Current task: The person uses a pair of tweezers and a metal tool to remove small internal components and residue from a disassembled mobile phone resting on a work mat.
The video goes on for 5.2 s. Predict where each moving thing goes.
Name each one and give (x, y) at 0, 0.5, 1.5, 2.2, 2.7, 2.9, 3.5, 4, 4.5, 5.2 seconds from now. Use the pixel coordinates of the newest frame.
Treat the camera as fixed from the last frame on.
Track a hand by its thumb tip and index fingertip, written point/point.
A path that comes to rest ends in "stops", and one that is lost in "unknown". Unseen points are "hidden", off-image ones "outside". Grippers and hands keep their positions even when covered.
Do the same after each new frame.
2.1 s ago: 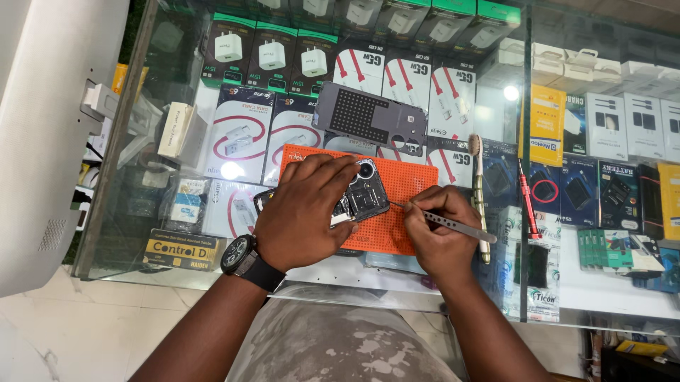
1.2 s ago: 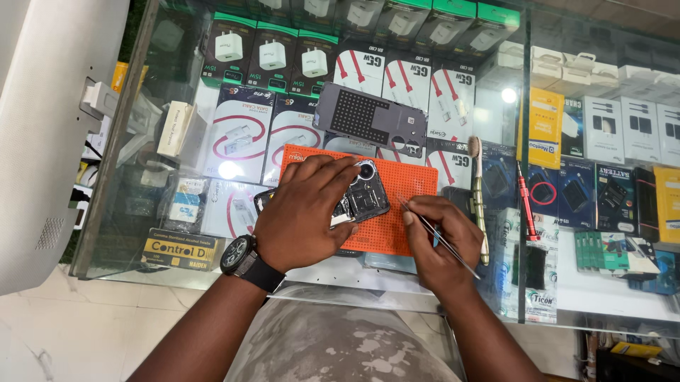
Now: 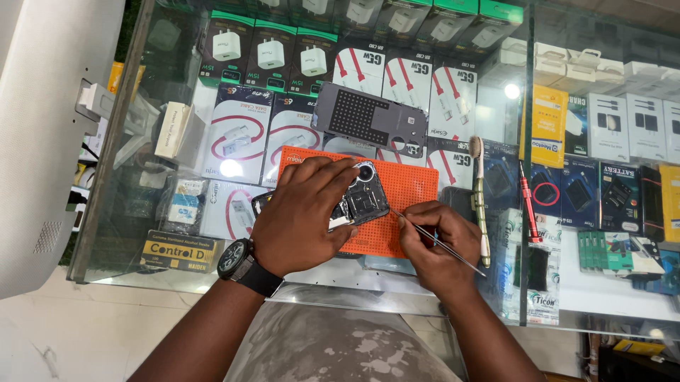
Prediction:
metal tweezers: (439, 243) (431, 241) (438, 241) (441, 236) (438, 235) (431, 237) (437, 234) (436, 237) (435, 230) (443, 225)
left hand: (351, 233)/(354, 169) (351, 232)/(354, 168) (351, 232)/(354, 167) (352, 231)/(354, 169) (351, 233)/(353, 169) (352, 232)/(354, 169) (338, 225)/(358, 171) (362, 229)/(358, 174) (368, 227)/(372, 192) (381, 259)/(356, 244)

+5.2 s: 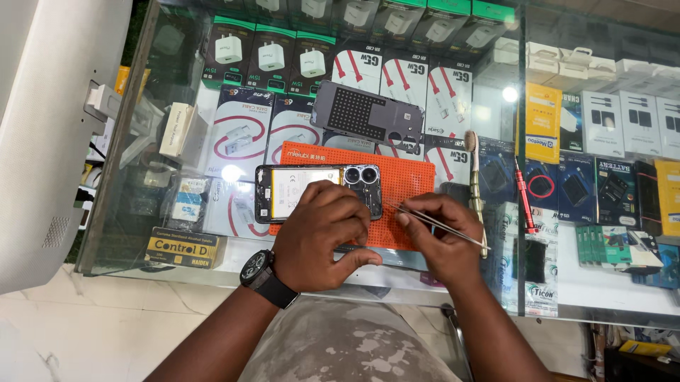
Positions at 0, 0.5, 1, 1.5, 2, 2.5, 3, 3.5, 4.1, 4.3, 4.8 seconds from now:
metal tweezers: (440, 225) (431, 237) (434, 236) (433, 235) (435, 235) (433, 237) (432, 237) (431, 237) (435, 233) stops
left hand: (379, 259)/(354, 244) (363, 225)/(360, 184) stops
right hand: (404, 218)/(409, 207) (397, 225)/(406, 223) (398, 223)/(408, 221) stops

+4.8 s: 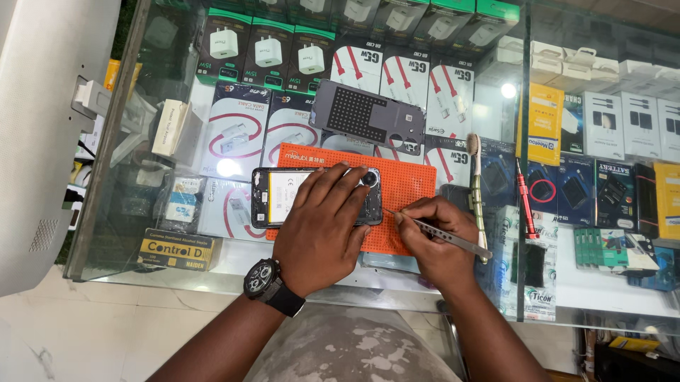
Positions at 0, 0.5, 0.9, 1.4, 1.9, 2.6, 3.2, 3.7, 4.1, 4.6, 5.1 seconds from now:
left hand: (366, 228)/(365, 187) (366, 228)/(365, 189) (366, 229)/(365, 188) (365, 230)/(364, 189) (366, 229)/(365, 188) (374, 227)/(362, 173) (373, 234)/(367, 181) stops

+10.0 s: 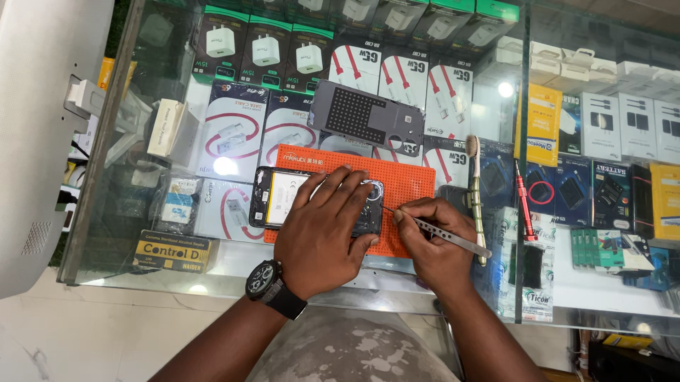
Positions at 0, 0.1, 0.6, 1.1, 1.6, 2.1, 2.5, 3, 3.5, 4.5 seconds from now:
metal tweezers: (438, 232) (437, 232) (438, 232) (439, 233) (436, 232) (445, 229) (448, 226) (436, 231) (432, 235) (428, 243)
right hand: (402, 217)/(406, 214) (402, 217)/(406, 214) (401, 215)/(406, 214) (403, 216)/(406, 214) (402, 212)/(404, 209) (412, 209)/(415, 206) (410, 206)/(416, 200) (396, 218)/(400, 211) stops

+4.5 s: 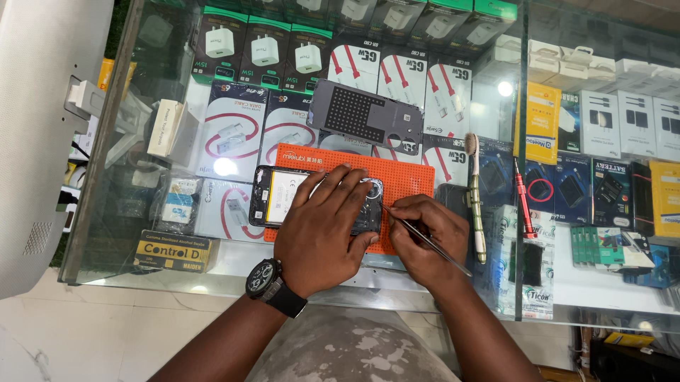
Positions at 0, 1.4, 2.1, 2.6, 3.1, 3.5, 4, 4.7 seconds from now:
metal tweezers: (428, 242) (432, 237) (432, 237) (431, 237) (436, 231) (433, 239) (450, 225) (441, 228)
left hand: (372, 235)/(366, 182) (372, 235)/(367, 184) (372, 236)/(367, 183) (371, 236)/(366, 183) (373, 235)/(366, 182) (367, 228)/(374, 210) (375, 251)/(356, 247) (372, 237)/(368, 183)
right hand: (397, 221)/(396, 213) (397, 221)/(395, 212) (398, 221)/(396, 212) (397, 218)/(396, 212) (399, 212)/(401, 207) (390, 233)/(390, 222) (410, 213)/(410, 207) (401, 213)/(406, 204)

